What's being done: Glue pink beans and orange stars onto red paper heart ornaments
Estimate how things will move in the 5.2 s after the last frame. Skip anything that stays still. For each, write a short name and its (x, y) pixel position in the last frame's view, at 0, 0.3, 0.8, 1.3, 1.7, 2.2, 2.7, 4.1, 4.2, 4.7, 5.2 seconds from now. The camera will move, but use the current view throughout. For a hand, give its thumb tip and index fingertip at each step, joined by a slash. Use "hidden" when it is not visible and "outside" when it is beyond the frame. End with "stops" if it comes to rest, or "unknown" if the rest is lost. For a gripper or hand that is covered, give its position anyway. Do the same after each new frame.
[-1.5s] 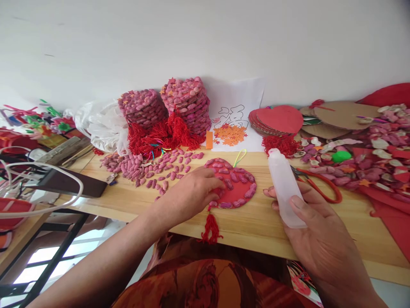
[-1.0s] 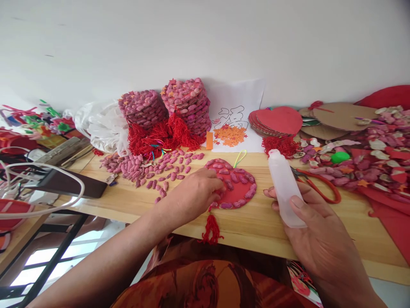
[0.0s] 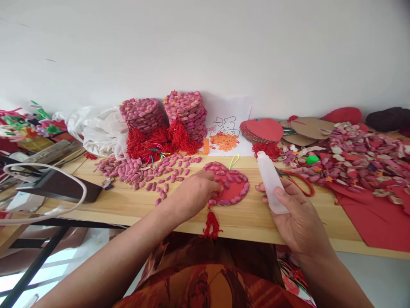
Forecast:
translucent glue bottle: (272, 183) (273, 183) (277, 182) (292, 182) (253, 189) (236, 184) (235, 178) (229, 173) stops
red paper heart ornament with beans and tassel: (227, 184) (227, 184) (227, 184) (227, 184) (225, 184) (221, 183) (220, 183) (221, 182) (221, 183) (220, 183) (217, 183)
left hand: (218, 191)/(219, 198) (210, 187)/(217, 198) (213, 190)/(214, 200) (219, 193)/(216, 198) (220, 193)/(220, 194) (216, 193)/(220, 196) (217, 195)/(213, 196) (219, 193)/(213, 198) (219, 193)/(213, 199) (212, 189)/(209, 192) (204, 200)/(208, 201)
right hand: (273, 187)/(271, 180) (275, 187)/(272, 180) (282, 184)/(275, 180) (281, 188)/(280, 177) (228, 196)/(236, 202) (225, 197)/(227, 199) (226, 194)/(228, 195) (228, 194)/(231, 195) (227, 194)/(230, 196) (228, 193)/(233, 195) (226, 193)/(228, 195)

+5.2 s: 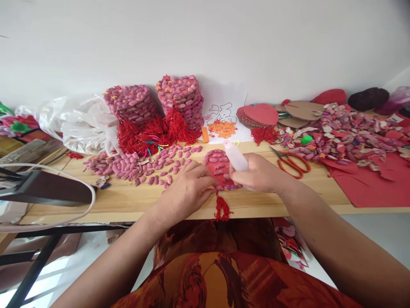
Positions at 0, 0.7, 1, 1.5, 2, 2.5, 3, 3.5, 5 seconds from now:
translucent glue bottle: (236, 157) (235, 159) (235, 159) (235, 159) (235, 160) (239, 158) (241, 162) (230, 166) (293, 169)
left hand: (213, 186)/(217, 187) (221, 184)/(222, 188) (220, 182)/(221, 191) (222, 186)/(223, 189) (209, 194)/(222, 188) (213, 199)/(222, 191) (213, 199)/(222, 191) (213, 198)/(222, 190) (185, 197)/(191, 190)
right hand: (234, 177)/(236, 179) (234, 177)/(237, 178) (235, 177)/(237, 178) (234, 178)/(234, 179) (232, 178)/(234, 179) (233, 174)/(235, 177) (233, 176)/(235, 179) (229, 181)/(224, 174) (267, 169)/(268, 172)

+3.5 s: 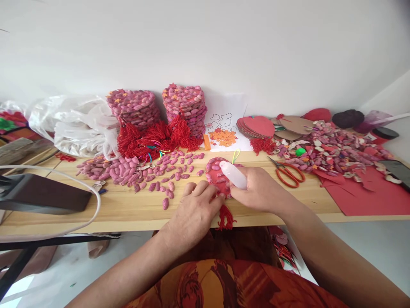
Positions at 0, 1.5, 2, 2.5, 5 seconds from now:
translucent glue bottle: (234, 175) (292, 179) (294, 179) (294, 179) hidden
left hand: (217, 206)/(225, 198) (191, 205)/(197, 197) (158, 198)/(167, 191) (163, 196)/(174, 185) (150, 182)/(157, 175)
right hand: (233, 190)/(228, 182) (268, 178)/(268, 181) (267, 177)/(272, 181) (269, 176)/(272, 180) unknown

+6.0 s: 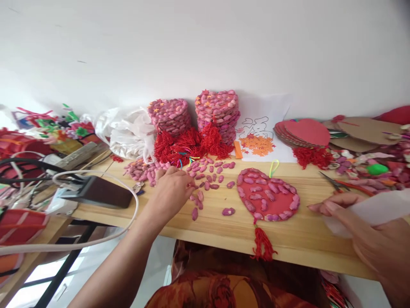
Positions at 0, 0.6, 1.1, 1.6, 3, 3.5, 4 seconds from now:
translucent glue bottle: (372, 212) (364, 213) (387, 222) hidden (273, 267) (271, 268) (275, 259)
pink bean: hidden (191, 188) (206, 193) (208, 205) (211, 221) (209, 219) (212, 217)
left hand: (192, 185)/(192, 189) (193, 187)/(192, 188) (208, 193)/(204, 199) (207, 206)/(206, 212) (209, 223)/(210, 216) (208, 222)/(210, 217) (211, 219)/(213, 214)
right hand: (324, 198)/(324, 205) (320, 203)/(322, 207) (340, 205)/(336, 210) unknown

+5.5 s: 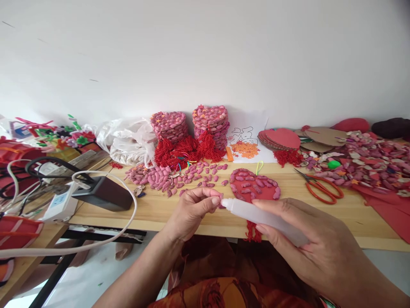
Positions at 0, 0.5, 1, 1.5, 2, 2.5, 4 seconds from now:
translucent glue bottle: (265, 221) (265, 217) (266, 215) (296, 191) (316, 195) (333, 200) (333, 201)
pink bean: (219, 199) (218, 199) (218, 197) (229, 194) (239, 178) stops
left hand: (220, 198)/(219, 197) (218, 198)/(217, 198) (219, 197)/(218, 198) (231, 195)/(229, 193) (240, 179)/(243, 182) (241, 178)/(239, 184) (242, 179)/(242, 184)
right hand: (268, 224)/(256, 206) (266, 222)/(254, 205) (265, 219)/(258, 200) (287, 202)/(280, 186) (297, 199)/(298, 195) (299, 201)/(303, 202) (297, 201)/(301, 204)

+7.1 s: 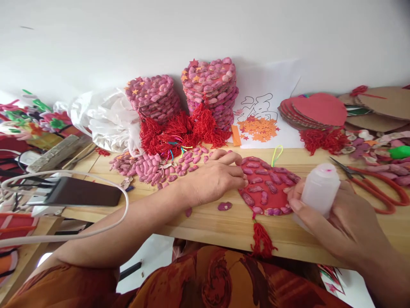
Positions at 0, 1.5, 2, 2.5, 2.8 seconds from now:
left hand: (243, 188)/(243, 188) (172, 207)/(183, 199) (192, 211)/(190, 197) (192, 201)/(199, 194) (203, 207)/(206, 205)

